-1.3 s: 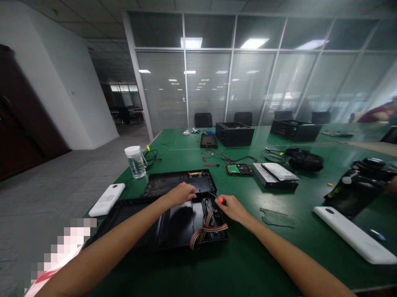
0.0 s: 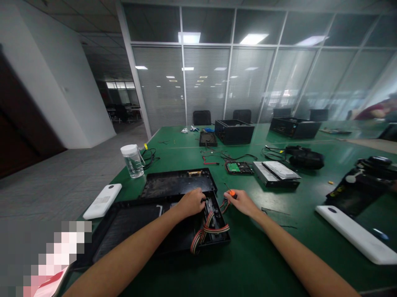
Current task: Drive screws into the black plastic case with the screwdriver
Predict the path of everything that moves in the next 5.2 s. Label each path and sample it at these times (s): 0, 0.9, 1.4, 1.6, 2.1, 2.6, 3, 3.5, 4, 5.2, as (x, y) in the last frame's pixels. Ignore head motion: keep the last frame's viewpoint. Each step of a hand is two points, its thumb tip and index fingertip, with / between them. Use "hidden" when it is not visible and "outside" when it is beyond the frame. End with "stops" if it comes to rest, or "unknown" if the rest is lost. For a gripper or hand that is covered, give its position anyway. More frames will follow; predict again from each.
orange-handled screwdriver: (232, 193) (226, 194) (221, 196) (219, 197) (220, 195) (227, 188) (226, 189) (229, 195) (223, 194) (211, 186)
left hand: (203, 202)/(205, 201) (203, 205)/(205, 201) (199, 205)/(204, 200) (200, 205)/(205, 202) (204, 201)/(205, 201) (204, 196)/(209, 194) (206, 199)/(209, 198) (205, 201)/(209, 202) stops
right hand: (225, 194)/(228, 201) (236, 188)/(235, 190) (227, 194)/(227, 194) (224, 197)/(224, 196) (227, 194)/(228, 193) (238, 186)/(237, 187) (237, 187)/(236, 188) (238, 187)/(237, 190) (232, 190)/(231, 191) (208, 173)/(216, 176)

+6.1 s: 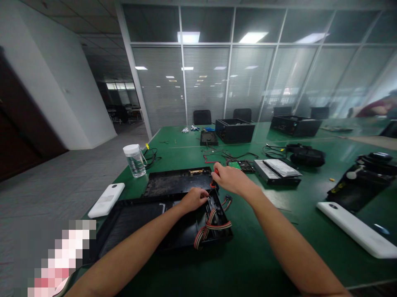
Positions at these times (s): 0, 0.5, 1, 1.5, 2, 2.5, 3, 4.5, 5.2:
orange-handled screwdriver: (213, 185) (235, 187) (248, 188) (237, 262) (252, 259) (242, 215) (237, 191) (237, 184) (228, 175)
black plastic case with ribbon cable: (161, 224) (161, 224) (161, 224) (169, 228) (176, 234) (171, 210) (165, 186) stops
black plastic panel with brass part: (180, 181) (180, 181) (180, 181) (181, 183) (179, 181) (166, 230) (174, 237) (170, 223) (169, 224)
left hand: (206, 200)/(209, 199) (205, 200)/(208, 200) (190, 205)/(192, 205) (188, 195)/(187, 191) (184, 195)/(184, 191) (173, 271)/(174, 267) (179, 278)/(183, 272) (211, 201)/(211, 204) (211, 203)/(212, 206)
right hand: (211, 173)/(218, 174) (245, 182)/(240, 184) (237, 191)/(238, 197) (236, 255)/(230, 252) (252, 254)/(245, 249) unknown

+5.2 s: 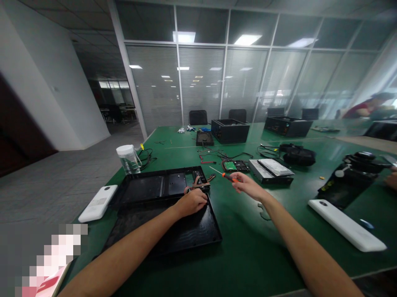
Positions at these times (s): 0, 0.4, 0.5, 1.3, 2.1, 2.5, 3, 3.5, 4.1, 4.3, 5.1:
orange-handled screwdriver: (224, 175) (226, 190) (222, 190) (220, 191) (221, 191) (215, 191) (209, 185) (209, 186) (211, 186) (211, 186) (255, 182)
left hand: (207, 204)/(208, 207) (206, 204)/(208, 199) (205, 204)/(208, 196) (206, 204)/(209, 194) (206, 204)/(209, 196) (205, 204)/(209, 196) (205, 203)/(209, 195) (206, 204)/(209, 195) (205, 204)/(209, 196) (206, 204)/(209, 196) (208, 217)/(206, 213)
right hand: (233, 183)/(232, 179) (234, 177)/(233, 183) (231, 179)/(230, 184) (227, 182)/(227, 186) (227, 182)/(228, 186) (217, 182)/(222, 185) (205, 174)/(210, 176) (205, 175)/(213, 176) (207, 175)/(216, 178) (205, 176)/(215, 179) (243, 182)/(246, 188)

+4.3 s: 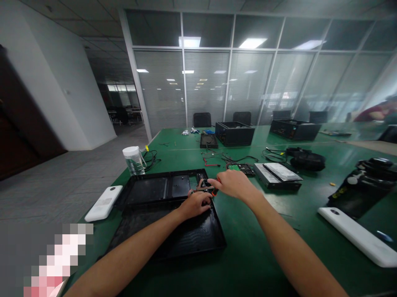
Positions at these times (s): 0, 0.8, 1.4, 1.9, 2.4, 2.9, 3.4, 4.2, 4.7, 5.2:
orange-handled screwdriver: (216, 190) (261, 187) outside (223, 247) (229, 215) (234, 192) (228, 194) (234, 189) (230, 189) (234, 179)
black plastic case with ribbon cable: (165, 188) (165, 188) (165, 191) (160, 197) (159, 250) (159, 235) (161, 230) (159, 229) stops
black plastic panel with brass part: (169, 230) (169, 230) (179, 250) (173, 228) (176, 204) (178, 186) stops
left hand: (209, 208)/(213, 200) (212, 221)/(210, 217) (179, 206)/(180, 198) (183, 210)/(184, 207) (185, 293)/(187, 292) (175, 264)/(179, 255) (179, 207)/(179, 208) (206, 202)/(205, 203) (205, 202)/(208, 200) (205, 204)/(208, 205)
right hand: (210, 180)/(220, 183) (249, 186)/(251, 193) (251, 293)/(244, 288) (227, 245)/(225, 243) unknown

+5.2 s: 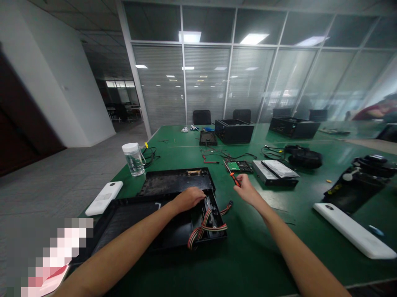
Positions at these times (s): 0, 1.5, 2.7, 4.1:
orange-handled screwdriver: (232, 175) (216, 190) (208, 186) (215, 186)
right hand: (234, 184)/(236, 178) (218, 183)/(224, 184) (206, 173)/(211, 176) (223, 175)/(223, 181)

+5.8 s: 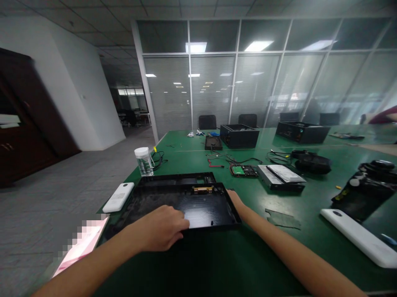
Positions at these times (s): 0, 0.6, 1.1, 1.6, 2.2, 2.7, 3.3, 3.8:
orange-handled screwdriver: hidden (242, 186) (244, 183) (243, 184) (243, 184) (236, 176) (232, 193) (231, 194)
black plastic case with ribbon cable: (176, 180) (174, 188) stops
black plastic panel with brass part: (179, 208) (177, 226) stops
left hand: (180, 237)/(181, 236) (187, 258)/(182, 249) (220, 211)/(220, 207) (218, 202)/(218, 203) (218, 204)/(220, 207) (219, 207)/(220, 210) (217, 208)/(219, 199) (217, 207)/(220, 196)
right hand: (220, 198)/(215, 194) (241, 187)/(239, 185) (241, 183)/(240, 184) (239, 183)/(238, 183) (238, 183)/(237, 183) (239, 184)/(240, 180) (237, 183)/(238, 187) (236, 185)/(237, 189)

